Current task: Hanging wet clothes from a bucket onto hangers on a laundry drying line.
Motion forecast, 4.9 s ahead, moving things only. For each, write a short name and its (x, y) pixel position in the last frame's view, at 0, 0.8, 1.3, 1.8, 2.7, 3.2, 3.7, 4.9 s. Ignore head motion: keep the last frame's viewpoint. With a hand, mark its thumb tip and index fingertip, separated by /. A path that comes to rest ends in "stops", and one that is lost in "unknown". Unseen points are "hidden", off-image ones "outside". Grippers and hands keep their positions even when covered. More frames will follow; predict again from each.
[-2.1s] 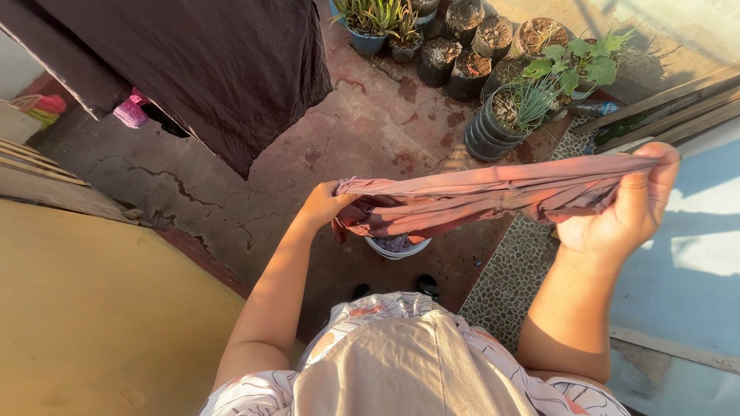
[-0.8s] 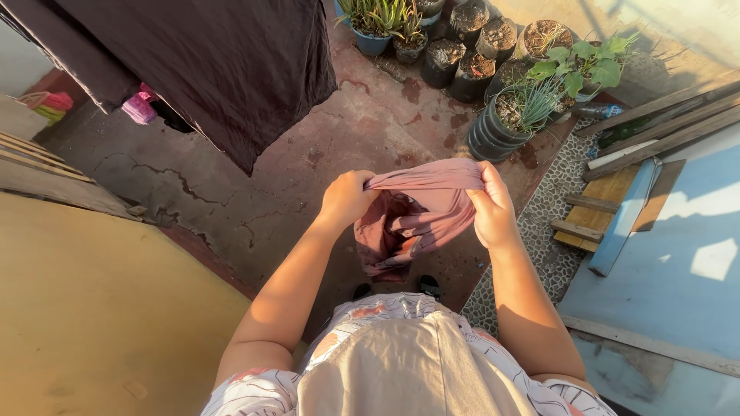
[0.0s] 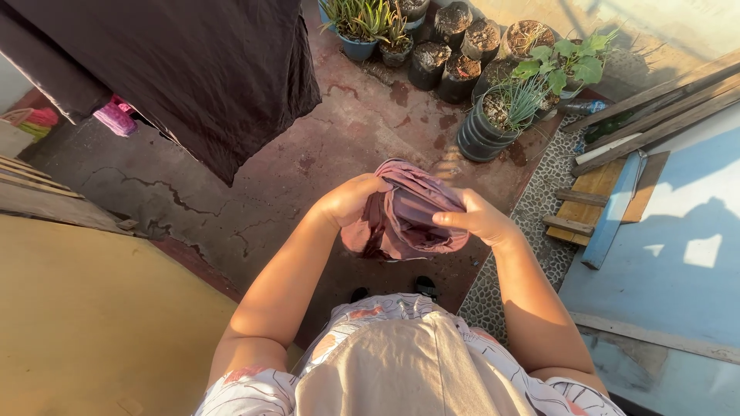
pink T-shirt: (407, 214) (428, 202) (417, 186) (458, 210) (458, 207) (531, 240) (626, 292) outside
left hand: (386, 185)/(403, 188) (392, 169)/(396, 186) (319, 92)/(328, 103) (434, 205)/(437, 183) (465, 164)/(465, 159) (439, 171)/(447, 167) (569, 250)/(620, 217) outside
right hand: (439, 213)/(430, 188) (459, 183)/(450, 166) (503, 209)/(468, 191) (479, 176)/(468, 154) (427, 228)/(435, 213) (631, 250)/(647, 230) (698, 327)/(709, 312) unknown

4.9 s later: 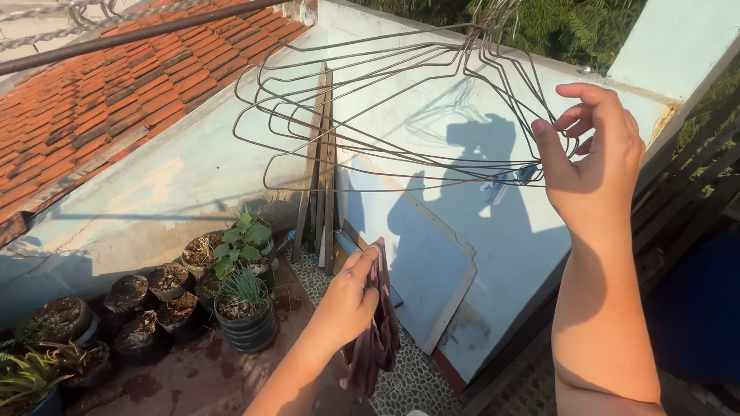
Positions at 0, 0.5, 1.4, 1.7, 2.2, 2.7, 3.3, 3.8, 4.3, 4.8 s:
pink T-shirt: (376, 329) (371, 335) (357, 344) (324, 366) (308, 372) (341, 389) outside outside outside (324, 408)
single wire hanger: hidden (424, 99) (493, 232) (432, 316) (358, 354) (354, 347) (361, 353) (349, 369) (340, 369) (293, 378)
left hand: (368, 288)/(375, 249) (372, 284)/(382, 247) (345, 294)/(362, 256) (320, 305)/(332, 274) (307, 326)/(317, 299) (333, 343)/(350, 312) (343, 354)/(349, 333) (329, 381)/(333, 354) (310, 384)/(315, 358) (257, 385)/(258, 364)
right hand: (542, 117)/(553, 97) (516, 90)/(522, 93) (579, 243)/(565, 218) (496, 319)/(480, 309) (409, 362)/(389, 344) (381, 353)/(365, 341) (375, 365)/(379, 348) (343, 401)/(329, 389) (348, 415)/outside (400, 335)/(385, 320)

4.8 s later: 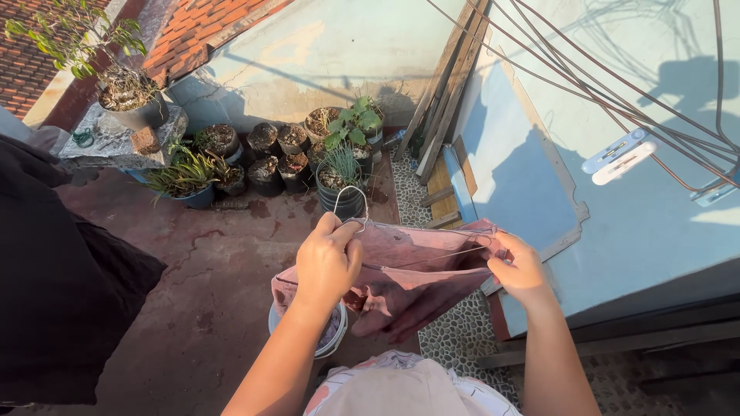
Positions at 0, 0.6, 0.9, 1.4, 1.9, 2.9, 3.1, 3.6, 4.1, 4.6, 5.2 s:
pink T-shirt: (399, 283) (410, 297) (414, 301) (428, 298) (403, 273) (298, 341) (262, 352) (166, 323) (112, 308) (83, 283) (94, 276)
single wire hanger: (382, 248) (398, 259) (398, 264) (417, 247) (430, 233) (295, 296) (251, 290) (144, 234) (72, 181) outside outside
left hand: (353, 239)/(359, 223) (405, 250)/(387, 253) (408, 253)/(389, 253) (368, 266)/(355, 242) (309, 236)/(308, 229) (207, 288)/(209, 311) (165, 307)/(130, 303) (90, 353)/(44, 322) (38, 398)/outside outside outside
right hand: (492, 259)/(482, 239) (462, 258)/(465, 252) (458, 251)/(483, 268) (482, 246)/(511, 264) (500, 241)/(524, 260) (331, 306)/(341, 313) (272, 295)/(281, 304) (127, 285)/(121, 279) outside outside outside

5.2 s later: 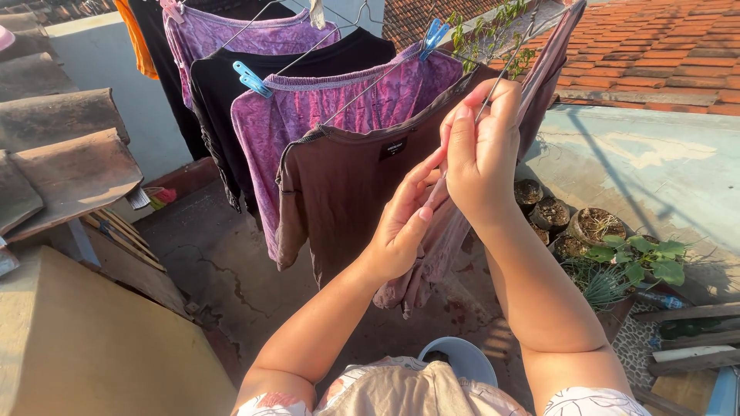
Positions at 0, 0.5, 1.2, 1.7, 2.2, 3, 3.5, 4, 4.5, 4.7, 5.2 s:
pink T-shirt: (449, 231) (443, 223) (444, 225) (426, 192) stops
single wire hanger: (506, 81) (503, 79) (498, 110) (353, 153) hidden hidden hidden hidden hidden hidden hidden
brown shorts: (442, 360) (442, 360) (442, 360) (442, 360) (442, 360) (443, 356) (439, 357) (455, 392) (488, 358) (481, 351) (501, 331)
left hand: (430, 208)/(440, 151) (432, 211)/(442, 156) (415, 210)/(404, 168) (468, 297)/(473, 273) (469, 355)/(468, 343) (435, 366)/(434, 358) (426, 372)/(419, 363) (436, 388)/(439, 394) (496, 399)/(492, 385) (484, 378)/(488, 361) (471, 319)/(475, 320)
right hand: (463, 107)/(469, 103) (463, 110)/(471, 111) (458, 140)/(471, 129) (494, 253)/(507, 232) (505, 359)/(504, 343) (437, 384)/(437, 375) (429, 380)/(431, 371) outside/(475, 409) (491, 384)/(500, 362) (493, 371)/(498, 360) (522, 333)/(542, 317)

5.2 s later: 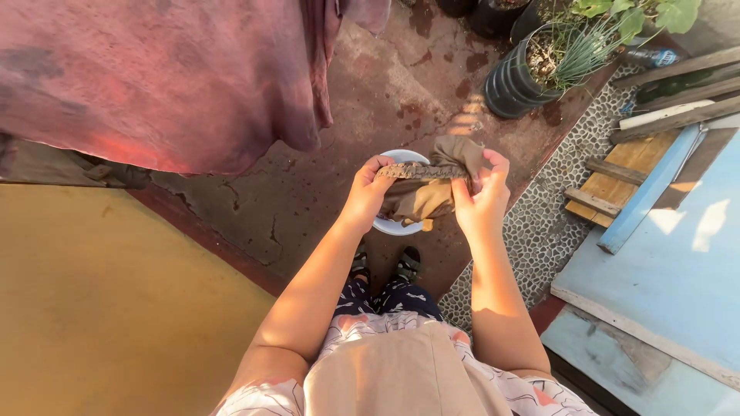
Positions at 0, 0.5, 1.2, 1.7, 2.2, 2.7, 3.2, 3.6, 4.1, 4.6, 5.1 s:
brown shorts: (428, 185) (373, 183) (411, 180) (418, 182) (440, 169) (404, 203) (489, 167) (407, 172) (449, 180) (437, 166) (436, 171)
left hand: (393, 170)/(399, 168) (439, 215)/(437, 211) (385, 171)/(397, 173) (429, 194)/(441, 197) (438, 221)/(458, 210) (384, 206)/(361, 130) (332, 141)/(345, 140) (390, 148)/(409, 133) (436, 197)/(461, 183) (342, 91)/(370, 99) (470, 190)/(457, 181)
right hand: (457, 178)/(484, 154) (404, 173)/(410, 170) (421, 156)/(431, 162) (427, 149)/(418, 148) (442, 137)/(419, 122) (435, 213)/(413, 191) (660, 182)/(664, 171) (465, 179)/(472, 152) (446, 148)/(427, 146) (547, 162)/(561, 161) (435, 230)/(488, 146)

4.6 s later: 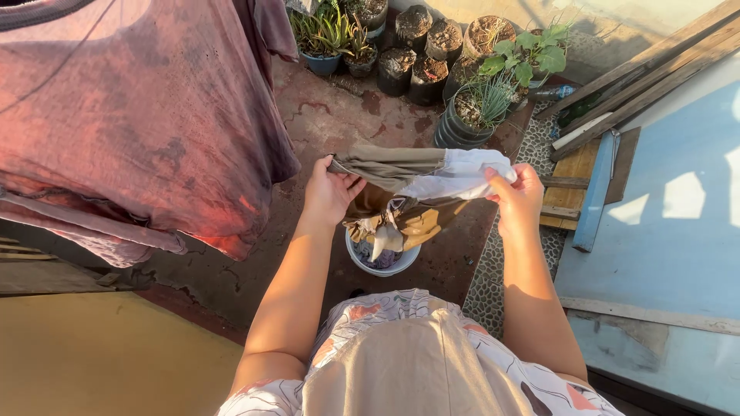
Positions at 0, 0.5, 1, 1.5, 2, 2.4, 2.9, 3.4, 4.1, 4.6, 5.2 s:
brown shorts: (410, 194) (409, 195) (439, 213) (462, 222) (490, 220) (522, 285) (600, 300) (720, 350) (693, 335) (604, 288) (390, 247)
bunch of wire hangers: hidden hidden hidden hidden hidden hidden hidden hidden hidden outside (458, 201)
left hand: (330, 157)/(351, 159) (437, 203)/(429, 202) (432, 210)/(421, 197) (404, 205)/(395, 205) (397, 188)/(412, 150) (479, 247)/(512, 215) (612, 297)/(665, 265) (734, 320)/outside outside (637, 258)/(666, 228) (461, 234)/(453, 234)
right hand: (489, 173)/(499, 171) (422, 243)/(442, 170) (466, 188)/(460, 163) (536, 195)/(521, 199) (577, 257)/(580, 214) (582, 323)/(582, 298) outside unknown

